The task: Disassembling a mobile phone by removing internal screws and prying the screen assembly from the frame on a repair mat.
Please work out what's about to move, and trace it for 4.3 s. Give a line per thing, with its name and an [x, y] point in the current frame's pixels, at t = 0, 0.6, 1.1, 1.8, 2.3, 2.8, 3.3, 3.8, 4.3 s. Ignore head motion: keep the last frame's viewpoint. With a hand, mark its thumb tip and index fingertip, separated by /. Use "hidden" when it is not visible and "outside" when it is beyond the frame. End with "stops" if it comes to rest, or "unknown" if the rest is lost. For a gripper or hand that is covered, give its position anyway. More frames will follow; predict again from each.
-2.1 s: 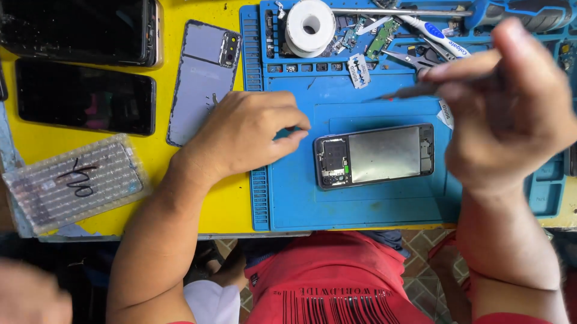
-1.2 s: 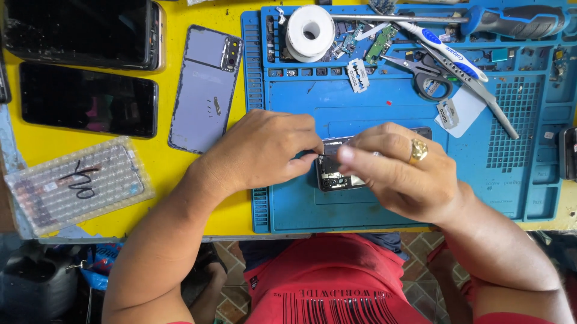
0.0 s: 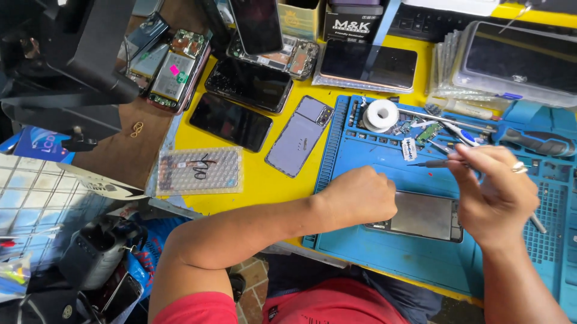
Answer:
opened smartphone with cracked screen: [415, 216] [411, 211] [411, 211] [415, 211] [416, 206] [419, 205] [420, 198] [418, 203] [419, 203]
small precision screwdriver: [442, 164] [419, 185] [390, 210] [391, 227] [390, 222] [387, 214] [388, 211] [389, 208] [391, 207]
left hand: [360, 196]/[368, 208] [315, 148]/[310, 151] [297, 143]/[295, 146] [365, 229]/[382, 196] [372, 222]/[380, 199] [369, 220]/[394, 190] [371, 210]/[363, 205] [369, 211]/[360, 209] [368, 210]/[357, 207]
right hand: [454, 160]/[458, 151] [419, 193]/[433, 163] [402, 226]/[384, 211] [396, 245]/[372, 237] [390, 251]/[377, 233] [402, 232]/[383, 217] [398, 229]/[389, 207] [391, 233]/[386, 212] [392, 229]/[387, 209]

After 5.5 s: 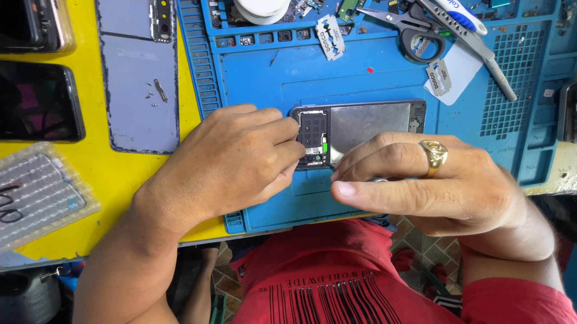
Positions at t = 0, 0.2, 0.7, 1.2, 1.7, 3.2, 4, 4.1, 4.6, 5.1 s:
opened smartphone with cracked screen: [358, 133] [358, 133] [358, 132] [362, 133] [364, 132] [368, 123] [364, 135] stops
small precision screwdriver: [356, 175] [355, 173] [355, 172] [352, 189] [372, 193] hidden [542, 80] [480, 60] [410, 50] [403, 65]
left hand: [292, 159]/[280, 162] [292, 159]/[280, 162] [291, 159]/[279, 161] [298, 157]/[288, 156] [295, 141]/[290, 143] [325, 161]/[321, 164] [323, 156]/[325, 165] [322, 155]/[324, 162] [183, 110]/[188, 113] [182, 103]/[191, 98]
right hand: [378, 198]/[340, 186] [375, 194]/[339, 183] [372, 200]/[335, 188] [373, 235]/[326, 223] [387, 206]/[345, 204] [395, 224]/[379, 264] [567, 87]/outside [513, 51]/outside [398, 57]/[418, 8] [395, 65]/[418, 22]

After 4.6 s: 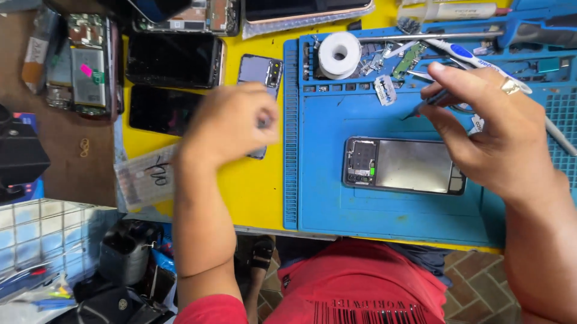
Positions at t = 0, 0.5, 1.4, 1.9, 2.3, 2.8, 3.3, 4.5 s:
small precision screwdriver: [433, 101] [424, 110] [414, 137] [409, 144] [396, 151] [430, 127] [453, 106] [443, 105]
left hand: [272, 129]/[275, 131] [272, 125]/[279, 122] [334, 184]/[340, 196] [340, 180]/[343, 194] [349, 180]/[345, 193] [256, 136]/[258, 147] [242, 124]/[237, 129] [342, 192]/[359, 136]
right hand: [426, 105]/[434, 74] [422, 111]/[430, 83] [418, 135]/[430, 116] [408, 142]/[419, 127] [397, 153]/[399, 138] [428, 125]/[451, 98] [450, 95]/[490, 63] [442, 103]/[478, 66]

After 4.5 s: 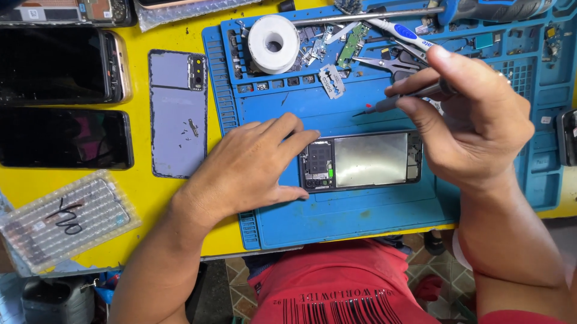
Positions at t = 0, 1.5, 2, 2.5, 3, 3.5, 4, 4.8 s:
opened smartphone with cracked screen: [361, 161] [380, 168] [379, 169] [378, 168] [383, 166] [393, 146] [296, 91] hidden
small precision screwdriver: [404, 99] [389, 87] [383, 92] [387, 85] [396, 89] [417, 127] stops
left hand: [305, 200]/[314, 137] [347, 185]/[319, 185] [342, 187]/[319, 187] [351, 175]/[320, 170] [349, 191]/[352, 157] [354, 140]/[359, 139] [307, 116]/[301, 62] unknown
right hand: [400, 95]/[440, 53] [385, 99]/[386, 68] [384, 105]/[381, 78] [390, 100]/[388, 70] [395, 93]/[388, 64] [432, 82]/[424, 65] unknown

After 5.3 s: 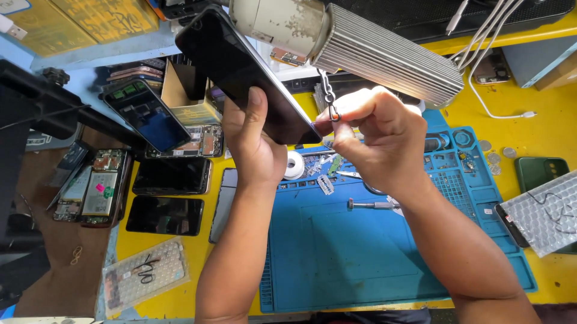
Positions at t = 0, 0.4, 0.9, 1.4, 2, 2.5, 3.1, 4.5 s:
opened smartphone with cracked screen: [248, 79] [249, 81] [237, 105] [278, 188] [279, 190] [277, 191] [236, 174] [279, 178]
SIM ejector pin on a chain clip: [332, 108] [329, 111] [336, 99] [317, 95] stops
SIM card tray: hidden hidden hidden hidden [316, 220] [309, 220] [305, 220] [235, 216]
left hand: [257, 94]/[253, 61] [260, 93]/[255, 67] [251, 117]/[247, 109] [292, 193]/[283, 185] [291, 194]/[284, 187] [288, 191]/[279, 183] [244, 170]/[241, 162] [296, 176]/[282, 167]
right hand: [333, 125]/[345, 126] [329, 126]/[339, 125] [330, 118]/[335, 116] [316, 210]/[312, 205] [322, 220]/[321, 217] [315, 224]/[312, 219] [316, 223]/[315, 215] [322, 216]/[316, 209]

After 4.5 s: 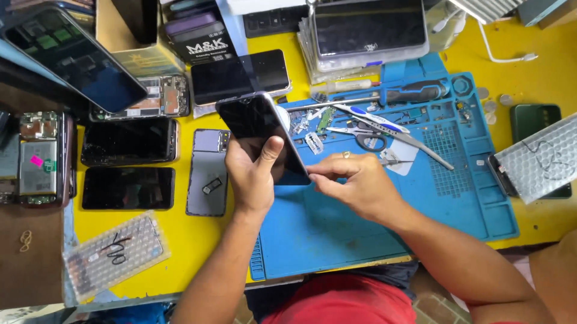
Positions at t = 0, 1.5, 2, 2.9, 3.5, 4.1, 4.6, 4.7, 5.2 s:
opened smartphone with cracked screen: [263, 140] [297, 164] [311, 173] [297, 192] [277, 170] [278, 181] [285, 190] [283, 191] [268, 190]
left hand: [283, 137]/[265, 126] [311, 161]/[298, 152] [332, 179]/[313, 160] [308, 216]/[286, 189] [265, 169]/[252, 144] [271, 179]/[266, 167] [283, 194]/[283, 182] [284, 195]/[284, 183] [285, 196]/[282, 190]
right hand: [313, 181]/[307, 173] [321, 171]/[317, 149] [346, 151]/[341, 141] [328, 180]/[310, 162] [338, 162]/[331, 154] [335, 178]/[326, 179] [327, 189]/[314, 186] [322, 189]/[310, 188] [292, 188]/[289, 187]

